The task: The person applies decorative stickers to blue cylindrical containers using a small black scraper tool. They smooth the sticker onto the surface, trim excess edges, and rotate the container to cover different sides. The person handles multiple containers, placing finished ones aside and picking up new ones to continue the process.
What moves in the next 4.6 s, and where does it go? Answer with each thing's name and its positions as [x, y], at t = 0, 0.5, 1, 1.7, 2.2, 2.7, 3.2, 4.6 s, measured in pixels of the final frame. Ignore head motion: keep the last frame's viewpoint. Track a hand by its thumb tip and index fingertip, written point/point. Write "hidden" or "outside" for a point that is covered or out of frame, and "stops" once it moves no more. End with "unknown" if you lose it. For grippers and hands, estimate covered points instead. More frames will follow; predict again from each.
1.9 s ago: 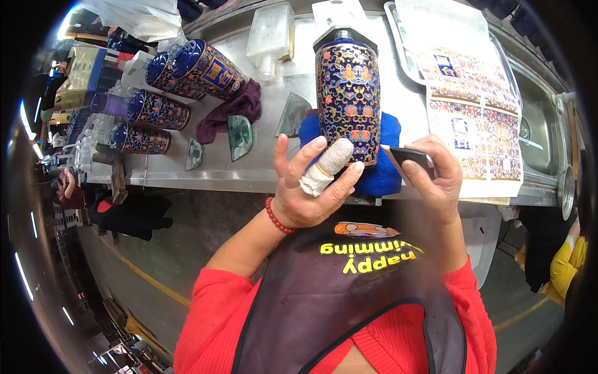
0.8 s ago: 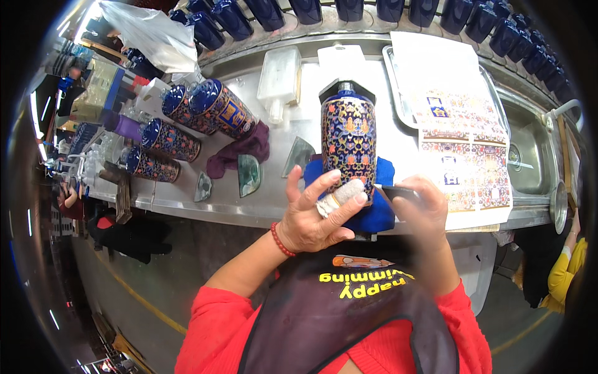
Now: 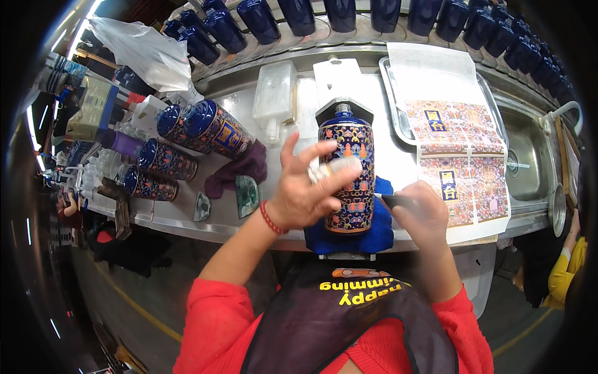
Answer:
small black scraper: [394, 201] [395, 201] hidden hidden hidden hidden hidden [390, 123]
left hand: [344, 204]/[355, 170] [361, 212]/[375, 179] [336, 158]/[336, 125] [338, 164]/[335, 129] [343, 164]/[341, 128] [344, 163]/[341, 126] [347, 158]/[343, 122] [333, 132]/[341, 128]
right hand: [394, 209]/[396, 197] [397, 206]/[398, 196] [392, 169]/[374, 137] [379, 160]/[361, 131] [382, 158]/[361, 126] [382, 163]/[363, 130] [383, 161]/[363, 128] [388, 117]/[379, 104]

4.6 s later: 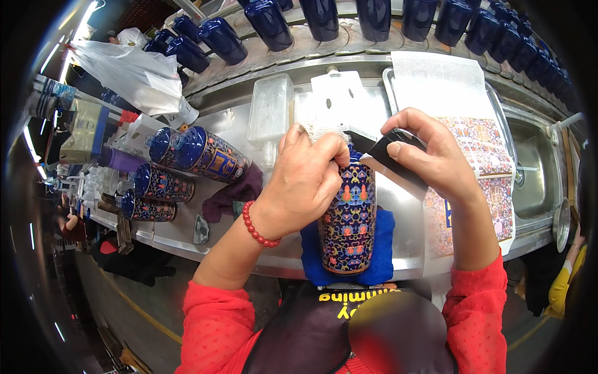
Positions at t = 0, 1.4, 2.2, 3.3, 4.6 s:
left hand: [331, 168]/[341, 164] [324, 165]/[333, 161] [325, 191]/[337, 167] [349, 198]/[345, 160] [357, 222]/[340, 156]
right hand: [393, 150]/[383, 133] [390, 177]/[367, 161] [395, 184]/[371, 165] [399, 187]/[372, 165] unknown

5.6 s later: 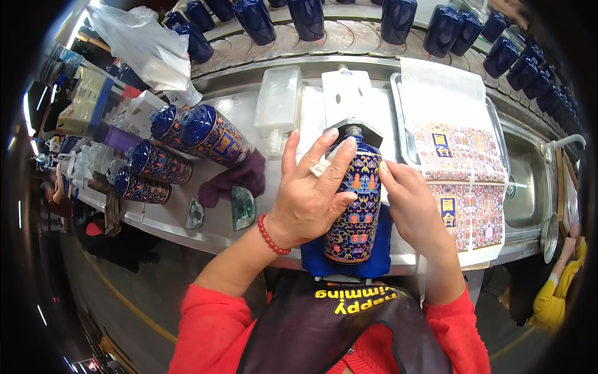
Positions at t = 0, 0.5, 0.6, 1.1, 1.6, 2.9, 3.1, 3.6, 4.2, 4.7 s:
small black scraper: hidden [406, 176] [405, 177] [372, 198] [358, 246] [375, 142] [376, 145] [393, 206] [378, 248] [367, 257]
left hand: [354, 196]/[347, 144] [371, 247]/[377, 199] [372, 265]/[381, 225] [346, 253]/[320, 203] [350, 251]/[322, 200] [362, 255]/[327, 206] [361, 254]/[327, 206] [351, 253]/[322, 195] stops
right hand: [396, 199]/[380, 169] [405, 189]/[403, 161] [403, 184]/[404, 163] [377, 209]/[372, 197] [369, 232]/[357, 222] [369, 135]/[371, 127] [374, 132]/[377, 126] [381, 232]/[373, 222] [383, 264]/[381, 256] [376, 262]/[371, 258]

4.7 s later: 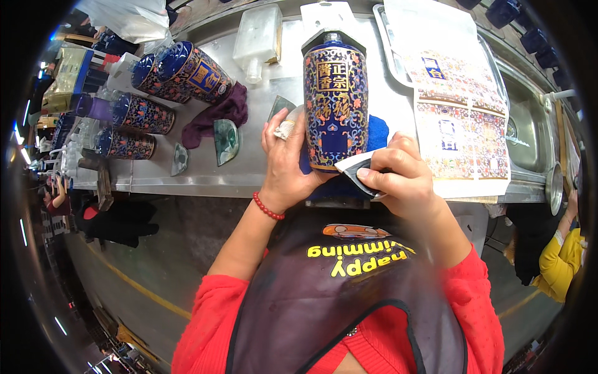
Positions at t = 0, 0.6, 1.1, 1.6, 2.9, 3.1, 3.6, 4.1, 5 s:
small black scraper: [363, 174] [380, 161] [376, 155] [375, 151] [375, 151] [376, 150] [396, 147] [394, 151] [393, 153]
left hand: [341, 172]/[306, 109] [341, 174]/[301, 110] [318, 187]/[338, 178] [327, 175]/[309, 135] [327, 189]/[346, 175] [306, 186]/[329, 175] [330, 167]/[325, 124] [324, 188]/[340, 172] [322, 186]/[332, 171]
right hand: [374, 182]/[367, 172] [376, 164]/[379, 152] [371, 147]/[373, 136] [371, 142]/[371, 135] [373, 141]/[374, 135] [373, 140]/[373, 134] [398, 135]/[393, 125] [396, 140]/[393, 125] [394, 142]/[390, 128]

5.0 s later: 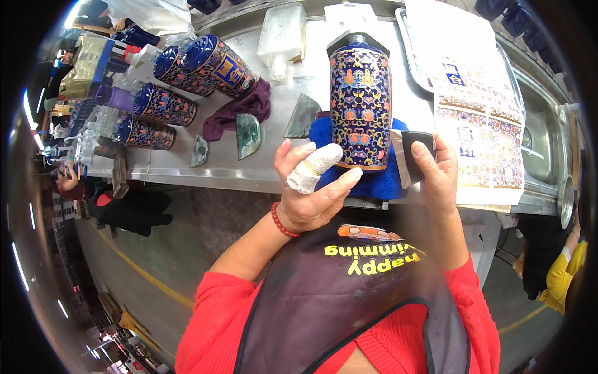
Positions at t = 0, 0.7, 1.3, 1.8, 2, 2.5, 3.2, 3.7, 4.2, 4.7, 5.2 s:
small black scraper: [413, 156] [420, 171] [412, 175] [401, 176] [402, 177] [405, 177] [394, 173] [398, 173] [396, 173] [390, 175] [388, 178]
left hand: [342, 185]/[354, 170] [339, 162]/[352, 154] [341, 165]/[353, 158] [344, 164]/[350, 153] [337, 167]/[358, 161] [343, 168]/[357, 159] [339, 165]/[349, 156] [343, 168]/[357, 159] [340, 169]/[352, 162] [338, 170]/[347, 163] [349, 164]/[339, 157]
right hand: [414, 145]/[411, 131] [417, 164]/[423, 145] [406, 170]/[414, 147] [400, 178]/[406, 156] [401, 178]/[407, 156] [402, 178]/[407, 154] [392, 172]/[393, 148] [394, 174]/[395, 151] [393, 173]/[394, 151] [390, 176]/[388, 154] [389, 176]/[388, 156]

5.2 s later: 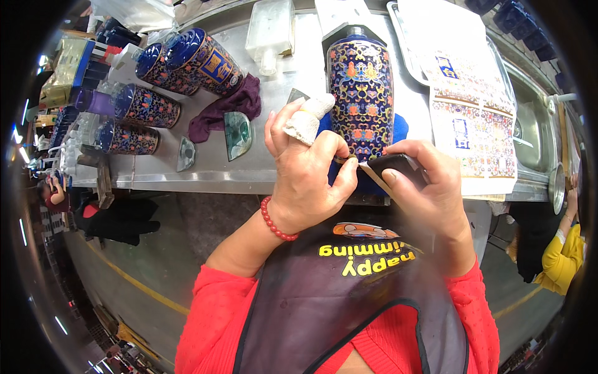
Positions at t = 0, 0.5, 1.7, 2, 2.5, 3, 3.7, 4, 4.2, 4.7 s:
small black scraper: [392, 174] [389, 174] [392, 174] [392, 174] [396, 175] [402, 177] [405, 177] stops
left hand: [349, 161]/[340, 154] [346, 161]/[340, 152] [347, 160]/[339, 151] [347, 158]/[337, 150] [342, 161]/[334, 146] [342, 163]/[332, 144] [349, 161]/[329, 131] [354, 159]/[329, 117] [353, 159]/[331, 115] [350, 155]/[332, 111]

